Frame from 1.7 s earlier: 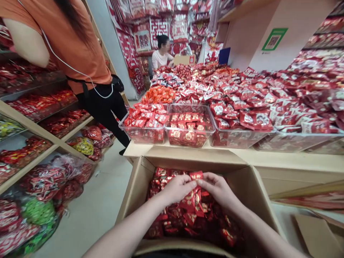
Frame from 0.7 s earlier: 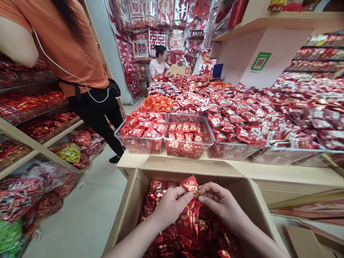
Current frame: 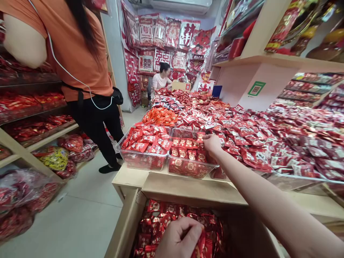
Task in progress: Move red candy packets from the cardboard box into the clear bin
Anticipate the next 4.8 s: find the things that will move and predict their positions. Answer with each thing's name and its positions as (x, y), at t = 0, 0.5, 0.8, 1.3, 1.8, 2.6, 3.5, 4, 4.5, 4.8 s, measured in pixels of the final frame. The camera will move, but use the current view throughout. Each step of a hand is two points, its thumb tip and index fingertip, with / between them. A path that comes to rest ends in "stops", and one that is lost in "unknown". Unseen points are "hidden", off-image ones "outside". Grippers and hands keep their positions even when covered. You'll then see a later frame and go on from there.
red candy packet: (201, 138) (197, 148) (196, 149) hidden hidden hidden hidden hidden hidden hidden
red candy packet: (203, 245) (201, 247) (203, 248) (203, 250) (204, 247) (205, 250) (205, 221) (217, 188) (178, 144) (178, 144)
left hand: (202, 227)/(205, 232) (202, 230)/(206, 236) (203, 229)/(206, 234) (203, 230)/(206, 235) (203, 232)/(204, 237) (204, 234)/(209, 238) (207, 228)/(208, 216) (193, 212)/(198, 214) (194, 216)/(197, 223) (192, 213)/(197, 222)
right hand: (201, 141)/(200, 139) (202, 145)/(200, 146) (199, 145)/(198, 146) (188, 145)/(188, 144) (184, 143)/(183, 141) (197, 148)/(194, 146) (211, 216)/(203, 214) (217, 190)/(215, 186) (175, 146)/(179, 146) (175, 151)/(177, 147)

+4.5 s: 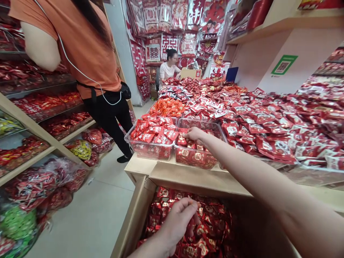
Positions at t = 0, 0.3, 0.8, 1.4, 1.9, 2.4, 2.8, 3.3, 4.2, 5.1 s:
red candy packet: (192, 224) (193, 223) (181, 211) (205, 205) (204, 205) (202, 202) (184, 187) (185, 208) (197, 200) (193, 198)
red candy packet: hidden hidden hidden hidden hidden hidden hidden hidden (210, 212) (206, 201)
left hand: (198, 203)/(201, 209) (196, 200)/(201, 208) (183, 190)/(191, 193) (204, 196)/(205, 193) (203, 195)/(203, 181) (205, 202)/(205, 195) (184, 183)/(182, 178) (186, 200)/(189, 202) (205, 211)/(203, 200) (205, 211)/(201, 195)
right hand: (181, 136)/(185, 135) (181, 141)/(183, 137) (196, 174)/(196, 172) (213, 215)/(204, 208) (211, 225)/(206, 207) (207, 215)/(203, 212) (208, 243)/(204, 230) (203, 251)/(199, 243) (216, 203)/(213, 205) (212, 213)/(210, 202)

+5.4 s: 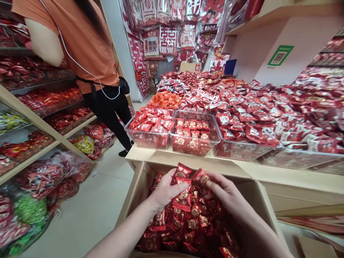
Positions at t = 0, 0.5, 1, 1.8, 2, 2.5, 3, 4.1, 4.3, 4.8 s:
red candy packet: (183, 173) (182, 174) (180, 173) (177, 168) (176, 169) (173, 167) (176, 171) (179, 173) stops
red candy packet: (200, 178) (209, 130) (195, 127) hidden hidden hidden hidden hidden hidden hidden
red candy packet: (183, 196) (182, 196) (182, 194) (183, 184) (188, 179) (204, 128) (191, 127) (176, 129) (174, 129) hidden
left hand: (188, 184)/(188, 175) (187, 183)/(186, 174) (185, 182)/(183, 171) (181, 172)/(182, 169) (183, 173)/(182, 170) (178, 169)/(179, 170) (180, 173)/(180, 173) (182, 178)/(184, 175) stops
right hand: (208, 181)/(202, 173) (213, 128)/(212, 122) (198, 128)/(194, 128) (186, 188)/(184, 186) (191, 185)/(191, 183) (203, 136)/(203, 138) (187, 134)/(191, 134) (177, 138)/(179, 138) (175, 139)/(177, 139) (179, 136)/(183, 139)

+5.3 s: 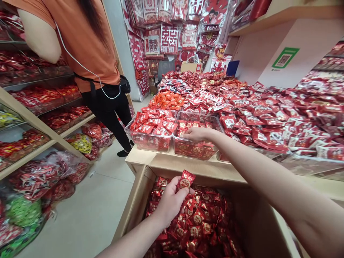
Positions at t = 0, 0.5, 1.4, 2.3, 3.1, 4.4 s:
red candy packet: (186, 181) (187, 182) (185, 180) (199, 167) (189, 135) hidden
left hand: (188, 187)/(190, 184) (189, 188)/(191, 184) (189, 184)/(190, 181) (189, 185)/(192, 185) (191, 191)/(194, 190) (195, 183)/(200, 184)
right hand: (180, 138)/(189, 142) (181, 137)/(192, 142) (184, 132)/(192, 138) (209, 167)/(206, 165) (188, 141)/(188, 142) (201, 191)/(201, 194)

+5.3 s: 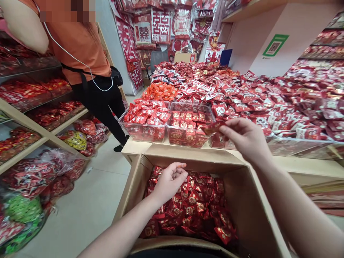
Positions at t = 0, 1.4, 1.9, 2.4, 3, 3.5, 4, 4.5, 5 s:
red candy packet: hidden (192, 183) (191, 176) (196, 172) (203, 118) (199, 123) (196, 123) (195, 124) hidden
red candy packet: hidden (180, 180) (173, 171) (181, 178) (176, 174) (177, 175) (177, 176) (177, 177) (173, 176)
left hand: (187, 174)/(187, 167) (191, 184)/(188, 174) (185, 172)/(183, 162) (195, 183)/(191, 171) (185, 175)/(185, 166) (183, 175)/(185, 167) (184, 176)/(187, 169) (185, 176)/(186, 168) (165, 157)/(183, 162)
right hand: (218, 133)/(219, 132) (193, 182)/(192, 177) (199, 176)/(196, 169) (196, 176)/(196, 173) (207, 119)/(205, 115) (203, 129)/(199, 130) (199, 131)/(197, 133) (198, 131)/(195, 133) (196, 128)/(195, 127)

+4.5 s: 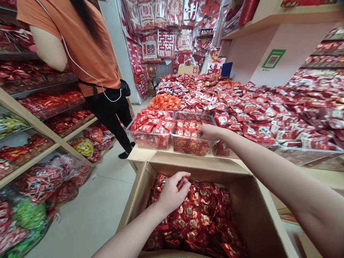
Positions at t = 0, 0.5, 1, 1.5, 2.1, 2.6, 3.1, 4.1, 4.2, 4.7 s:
red candy packet: (182, 183) (178, 182) (192, 186) (215, 137) (212, 133) (211, 134) (212, 134) hidden hidden hidden
left hand: (189, 183)/(191, 176) (170, 163)/(187, 169) (196, 184)/(197, 174) (199, 190)/(200, 181) (202, 200)/(202, 192) (201, 201)/(202, 193) (201, 202)/(204, 197) stops
right hand: (203, 139)/(199, 141) (200, 136)/(199, 135) (194, 187)/(195, 191) (219, 141)/(216, 138) (214, 135)/(211, 135) (214, 138)/(215, 139) (215, 138)/(214, 138) (199, 139)/(197, 137) (198, 142)/(197, 140) (200, 146)/(202, 142)

